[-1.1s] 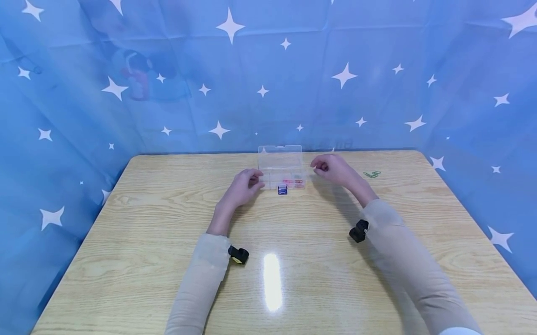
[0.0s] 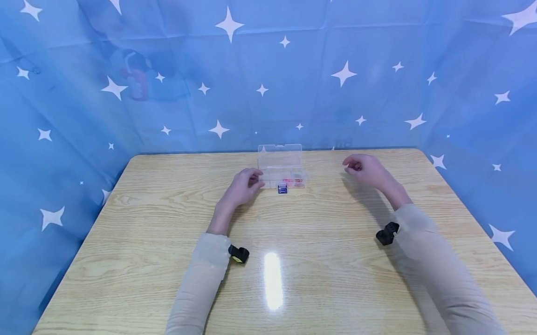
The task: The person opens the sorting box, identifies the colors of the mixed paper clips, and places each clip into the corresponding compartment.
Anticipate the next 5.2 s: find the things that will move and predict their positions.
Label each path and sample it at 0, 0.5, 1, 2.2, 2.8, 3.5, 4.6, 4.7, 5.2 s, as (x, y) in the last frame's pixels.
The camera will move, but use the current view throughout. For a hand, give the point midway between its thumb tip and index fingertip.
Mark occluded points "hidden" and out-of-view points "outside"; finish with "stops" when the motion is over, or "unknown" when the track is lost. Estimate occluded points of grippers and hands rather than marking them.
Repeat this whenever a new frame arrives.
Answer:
green paper clip: hidden hidden hidden (375, 175) (366, 171) (351, 166) (314, 164) (312, 164) (301, 167)
right hand: (352, 167) (367, 167) (380, 169) (386, 176) (377, 173) (360, 166) (325, 165) (322, 165) (310, 167)

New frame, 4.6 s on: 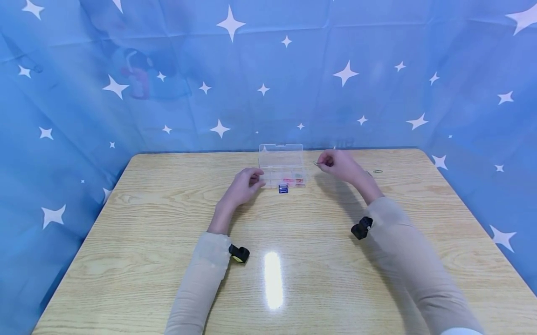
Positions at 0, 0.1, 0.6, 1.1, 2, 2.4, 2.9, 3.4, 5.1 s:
green paper clip: (315, 164) (313, 164) (302, 167) (299, 170) (299, 174) stops
right hand: (326, 165) (323, 165) (311, 167) (307, 168) (315, 168) (326, 167) (341, 167) (356, 167) (388, 173)

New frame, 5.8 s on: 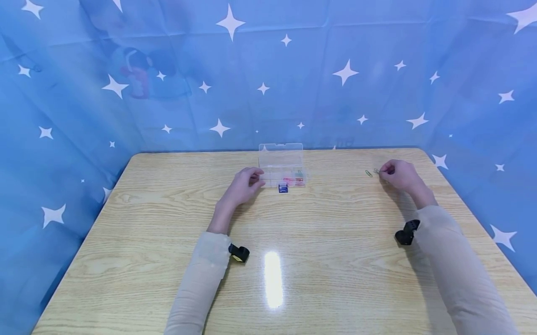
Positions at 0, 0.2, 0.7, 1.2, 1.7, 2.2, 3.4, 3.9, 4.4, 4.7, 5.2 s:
green paper clip: (377, 171) (375, 170) (367, 166) (353, 164) (338, 162) (323, 162) (298, 170) (299, 173) hidden hidden hidden
right hand: (388, 173) (386, 172) (377, 169) (364, 165) (349, 163) (335, 163) (308, 168) (311, 168) (323, 166) (332, 166) (347, 166)

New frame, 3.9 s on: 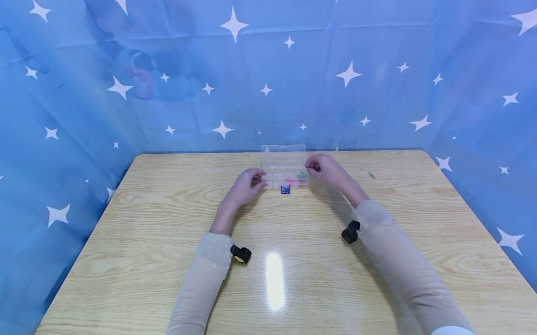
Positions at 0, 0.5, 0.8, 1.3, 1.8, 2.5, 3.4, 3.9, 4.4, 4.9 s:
green paper clip: (371, 175) (371, 175) (371, 175) hidden hidden (371, 174) (370, 175) (365, 174) (354, 169) (339, 165)
right hand: (313, 169) (326, 167) (334, 167) (349, 167) (365, 168) (378, 172) (381, 176) (375, 174) (363, 170) (350, 167)

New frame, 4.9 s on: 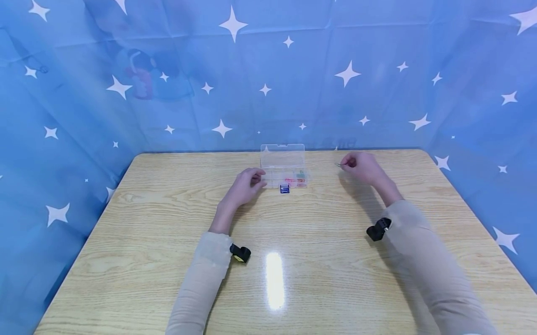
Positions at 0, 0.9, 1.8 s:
green paper clip: (338, 165) (309, 166) (301, 172)
right hand: (349, 166) (320, 167) unknown

